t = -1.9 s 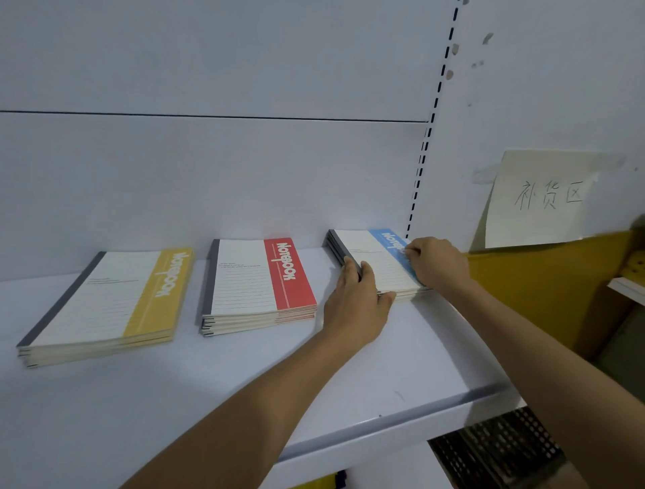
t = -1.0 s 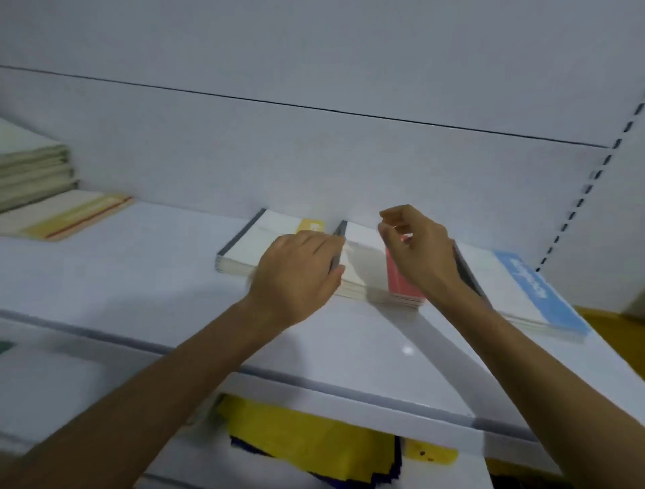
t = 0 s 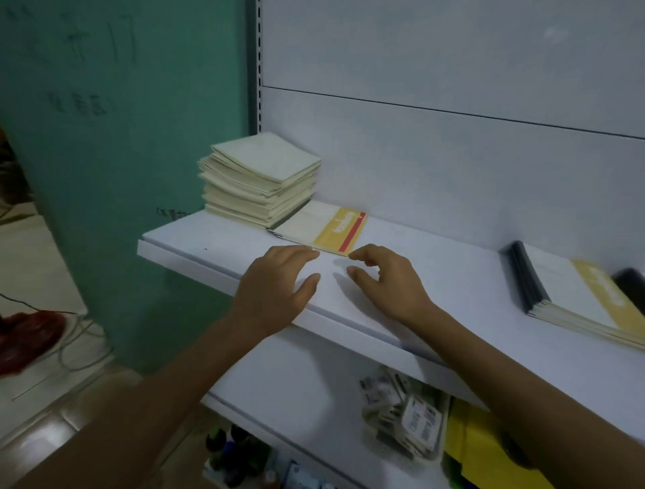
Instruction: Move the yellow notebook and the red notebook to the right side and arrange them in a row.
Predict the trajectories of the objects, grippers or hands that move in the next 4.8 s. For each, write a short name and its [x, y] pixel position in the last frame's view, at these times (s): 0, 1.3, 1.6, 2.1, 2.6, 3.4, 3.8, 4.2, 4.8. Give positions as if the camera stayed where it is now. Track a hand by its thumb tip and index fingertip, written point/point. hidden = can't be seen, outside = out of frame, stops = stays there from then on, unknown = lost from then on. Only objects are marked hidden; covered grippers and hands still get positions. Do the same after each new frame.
yellow-striped notebook: [317, 225] [340, 242] [328, 220] [268, 231] [331, 235] [591, 267] [554, 290] [569, 292] [575, 288]
red-striped notebook: [352, 233] [352, 233] [347, 231] [339, 228] [413, 196] outside outside outside outside
left hand: [319, 274]/[314, 259] [312, 234]/[324, 224] [281, 211]/[296, 188] [215, 220]/[227, 200] [282, 216]/[290, 208] [597, 266]/[606, 253] [549, 281]/[552, 240] [633, 304]/[593, 297] [644, 323]/[599, 304]
right hand: [349, 264]/[348, 253] [325, 254]/[327, 263] [365, 230]/[369, 231] [334, 233]/[352, 236] [425, 210]/[431, 212] outside outside outside outside

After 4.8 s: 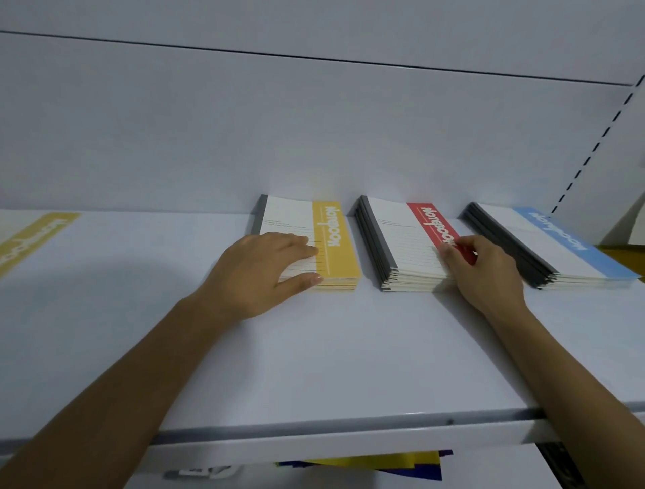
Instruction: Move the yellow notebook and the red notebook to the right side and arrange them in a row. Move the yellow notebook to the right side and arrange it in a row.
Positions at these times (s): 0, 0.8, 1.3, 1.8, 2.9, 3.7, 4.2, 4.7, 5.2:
yellow-striped notebook: [20, 240] [20, 240] [20, 240] [17, 257] [67, 187] [302, 228] [306, 236] stops
left hand: [321, 271]/[315, 251] [272, 278]/[269, 228] outside outside outside [255, 239]/[261, 243] [268, 236]/[272, 229] [295, 279]/[269, 217] [290, 273]/[264, 216]
right hand: [443, 241]/[452, 238] [370, 237]/[364, 234] outside/[6, 260] outside outside/[66, 195] [323, 232]/[325, 241] [320, 237]/[331, 222] [324, 238]/[334, 224] [317, 239]/[325, 232]

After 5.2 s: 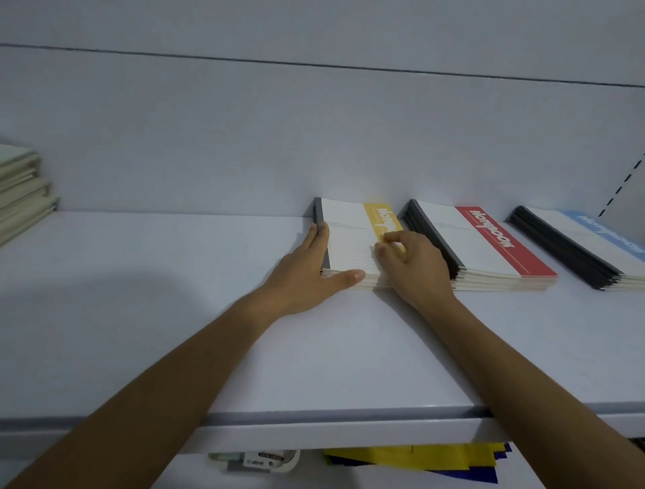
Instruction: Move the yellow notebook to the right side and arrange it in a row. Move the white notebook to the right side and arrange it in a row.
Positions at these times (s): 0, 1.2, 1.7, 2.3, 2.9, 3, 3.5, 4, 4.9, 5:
white patterned notebook: [10, 153] [10, 153] [10, 153] [15, 160] [55, 173] [54, 183] [72, 200] outside outside outside
left hand: [364, 272]/[328, 219] [114, 304]/[102, 248] outside outside outside outside outside outside outside outside
right hand: [381, 241]/[385, 235] [160, 288]/[172, 248] outside outside outside outside outside outside outside outside

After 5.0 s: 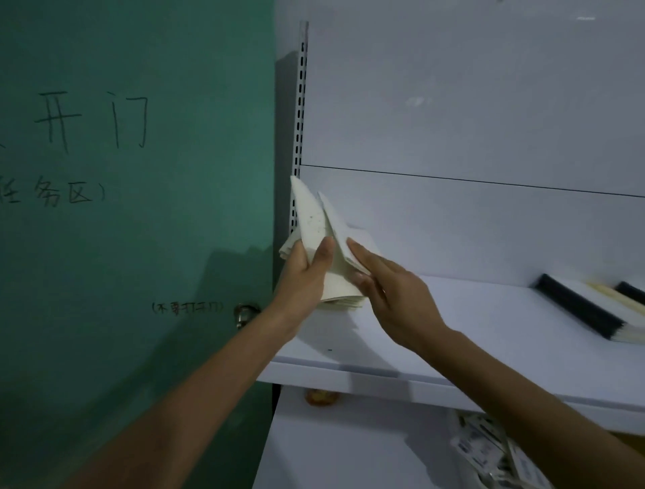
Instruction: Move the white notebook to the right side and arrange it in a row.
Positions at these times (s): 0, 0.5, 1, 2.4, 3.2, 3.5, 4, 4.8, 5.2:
white patterned notebook: [321, 237] [406, 221] [508, 226] [508, 306] [511, 307] hidden hidden hidden hidden
white patterned notebook: [345, 234] [454, 230] [570, 239] [524, 299] [520, 302] stops
white patterned notebook: hidden [338, 239] [338, 239] [338, 239] [338, 239] [338, 239] [338, 239] [339, 242] [361, 276]
left hand: [333, 233]/[332, 234] [432, 253]/[420, 229] [517, 256]/[521, 240] [543, 318]/[499, 284] [540, 331]/[505, 294] [526, 312]/[498, 285] [433, 291]/[425, 289] [329, 278]/[332, 285] [348, 272]/[352, 271]
right hand: [354, 273]/[345, 238] [436, 299]/[425, 257] [580, 260]/[580, 256] [533, 303]/[544, 294] [539, 302]/[538, 303] [527, 298]/[522, 288] [449, 278]/[440, 272] [326, 263]/[337, 250] [352, 336]/[359, 294]

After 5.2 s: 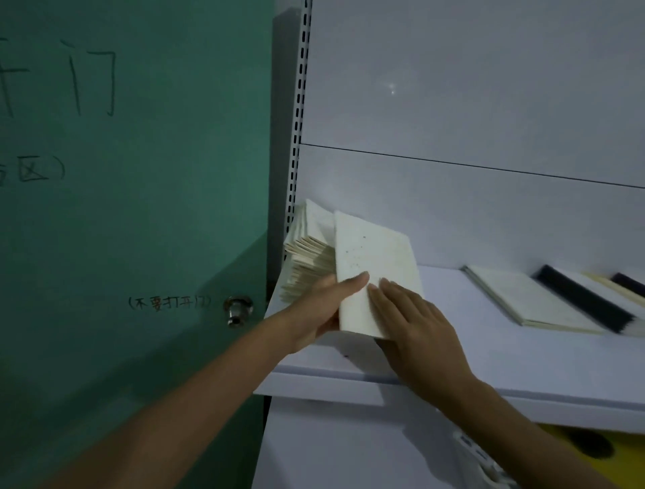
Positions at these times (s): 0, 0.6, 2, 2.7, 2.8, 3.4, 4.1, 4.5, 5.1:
white patterned notebook: [376, 272] [298, 234] [361, 241] [490, 256] [510, 256] [558, 274] [522, 299] hidden hidden
white patterned notebook: [321, 222] [321, 222] [427, 259] [550, 268] [575, 267] [577, 273] [527, 295] [535, 291] [535, 292]
left hand: [370, 271]/[369, 268] [272, 240]/[276, 229] [388, 270]/[379, 254] [519, 265]/[516, 258] [541, 259]/[541, 257] [575, 259]/[563, 257] [514, 276]/[489, 269] [565, 278]/[510, 267] [567, 330]/[528, 291]
right hand: [370, 340]/[377, 293] [361, 235]/[360, 217] [422, 327]/[419, 289] [597, 297]/[586, 289] [621, 294]/[611, 286] [616, 284]/[608, 285] [556, 303]/[561, 301] [559, 321]/[550, 290] [567, 317]/[547, 291]

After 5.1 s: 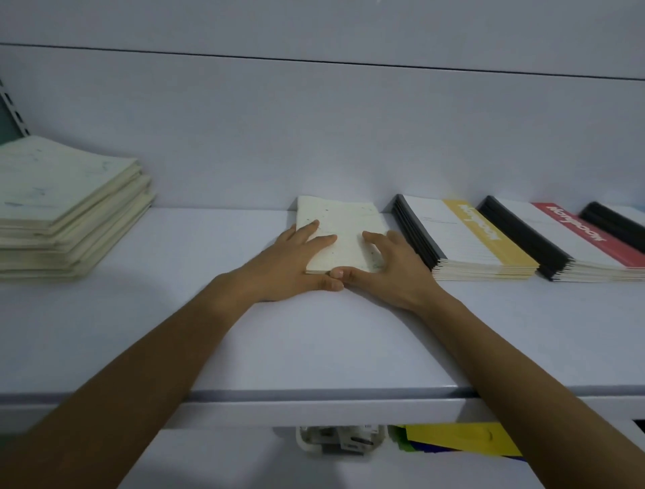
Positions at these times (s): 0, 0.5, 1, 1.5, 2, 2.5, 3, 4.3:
white patterned notebook: [55, 178] [55, 178] [55, 178] [73, 175] [52, 231] outside outside outside
left hand: [343, 284]/[335, 233] [273, 251]/[268, 224] outside outside outside outside outside outside
right hand: [331, 269]/[362, 230] [305, 229]/[324, 222] [6, 188]/[48, 178] outside outside outside outside outside

